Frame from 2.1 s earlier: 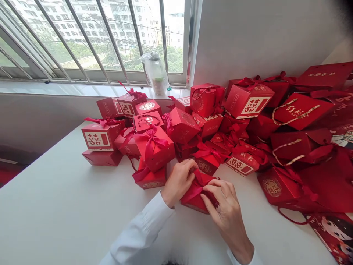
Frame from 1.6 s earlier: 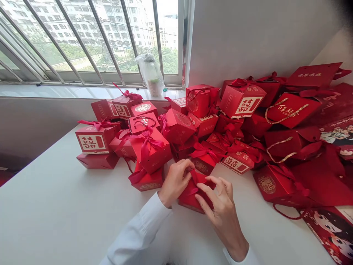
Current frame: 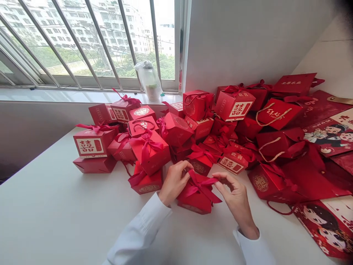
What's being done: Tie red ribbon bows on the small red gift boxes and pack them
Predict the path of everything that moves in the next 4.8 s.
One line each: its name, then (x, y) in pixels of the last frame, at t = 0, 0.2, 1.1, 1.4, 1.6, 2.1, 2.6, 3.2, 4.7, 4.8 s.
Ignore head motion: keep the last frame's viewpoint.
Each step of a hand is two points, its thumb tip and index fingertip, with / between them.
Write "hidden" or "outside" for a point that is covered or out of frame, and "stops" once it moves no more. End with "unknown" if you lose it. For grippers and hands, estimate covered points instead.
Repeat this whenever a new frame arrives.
red gift box with ribbon bow and cord handles: (196, 194) (196, 195) (195, 196) (195, 196) (195, 196) (196, 195) (201, 198) (214, 199) stops
left hand: (189, 172)/(194, 172) (190, 173)/(194, 173) (187, 175)/(188, 177) (188, 173)/(187, 177) (189, 174)/(188, 177) (181, 184)/(190, 174) (184, 177)/(185, 162) (193, 186)/(203, 165) (215, 216)/(192, 159) (216, 212)/(194, 161)
right hand: (215, 181)/(211, 178) (214, 181)/(210, 178) (212, 195)/(213, 183) (211, 199)/(215, 183) (212, 199)/(215, 182) (210, 200)/(207, 198) (249, 184)/(239, 174) (244, 178)/(236, 168) (233, 178)/(230, 167) (233, 179)/(231, 167)

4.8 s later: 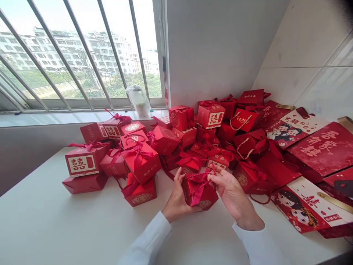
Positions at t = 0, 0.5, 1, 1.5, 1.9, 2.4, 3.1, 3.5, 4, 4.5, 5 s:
left hand: (205, 208)/(182, 166) (205, 217)/(181, 172) (196, 213)/(194, 180) (191, 186)/(185, 189) (168, 190)/(174, 187) (195, 180)/(193, 179) (197, 175)/(195, 173) (198, 173)/(196, 171) (199, 174)/(197, 173) (199, 174)/(198, 173) (200, 175)/(199, 174)
right hand: (211, 174)/(212, 166) (220, 179)/(220, 172) (229, 196)/(226, 188) (213, 191)/(212, 182) (217, 192)/(216, 188) (210, 205)/(207, 191) (208, 196)/(200, 186) (205, 198)/(199, 190) (205, 200)/(200, 188) stops

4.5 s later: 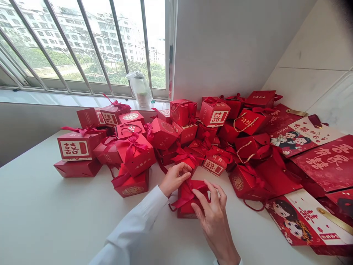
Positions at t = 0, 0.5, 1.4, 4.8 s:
left hand: (192, 173)/(192, 172) (193, 174)/(193, 174) (202, 229)/(198, 175) unknown
right hand: (196, 202)/(193, 190) (196, 203)/(194, 189) (201, 216)/(217, 182) unknown

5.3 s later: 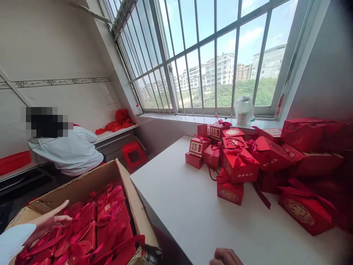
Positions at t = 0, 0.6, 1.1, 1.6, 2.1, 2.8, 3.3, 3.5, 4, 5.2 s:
small red gift box with satin ribbon: (306, 208) (306, 208) (313, 200) (336, 243) (326, 243) (317, 240) (316, 240) (316, 242) (316, 242) (317, 245)

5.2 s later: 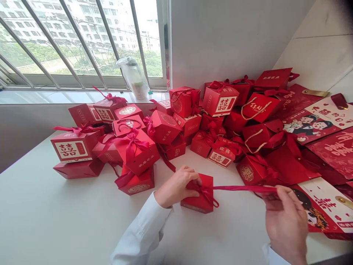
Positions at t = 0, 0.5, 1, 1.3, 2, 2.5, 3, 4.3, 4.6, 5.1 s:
small red gift box with satin ribbon: (199, 193) (199, 194) (197, 192) (197, 193) (197, 193) (197, 193) (198, 194) (198, 194) (199, 192) (204, 186)
left hand: (201, 196)/(201, 189) (197, 181)/(196, 185) unknown
right hand: (276, 188)/(274, 191) (253, 193)/(254, 187) (213, 194)/(209, 190) (210, 193)/(213, 198) (227, 203)/(218, 208) (224, 241)/(229, 245) (210, 197)/(209, 198) (213, 199)/(213, 196) (215, 188)/(217, 189) (215, 174)/(219, 173)

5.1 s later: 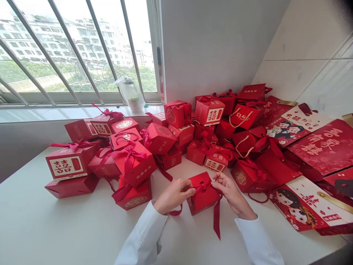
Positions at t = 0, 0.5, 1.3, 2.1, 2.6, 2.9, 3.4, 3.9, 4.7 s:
small red gift box with satin ribbon: (202, 194) (202, 193) (198, 196) (197, 198) (196, 200) (196, 200) (195, 202) (195, 202) (203, 206)
left hand: (195, 189)/(190, 198) (193, 187)/(188, 195) (194, 197)/(188, 204) (204, 190)/(205, 191) (205, 198)/(206, 195) (203, 190)/(199, 188) (200, 190)/(201, 171) (203, 193)/(193, 161) (210, 207)/(203, 186)
right hand: (211, 181)/(215, 179) (212, 183)/(215, 178) (208, 189)/(208, 182) (207, 190)/(209, 186) (214, 186)/(213, 180) (213, 183)/(213, 178) (203, 188)/(204, 175) (204, 181)/(205, 172) (211, 173)/(210, 173)

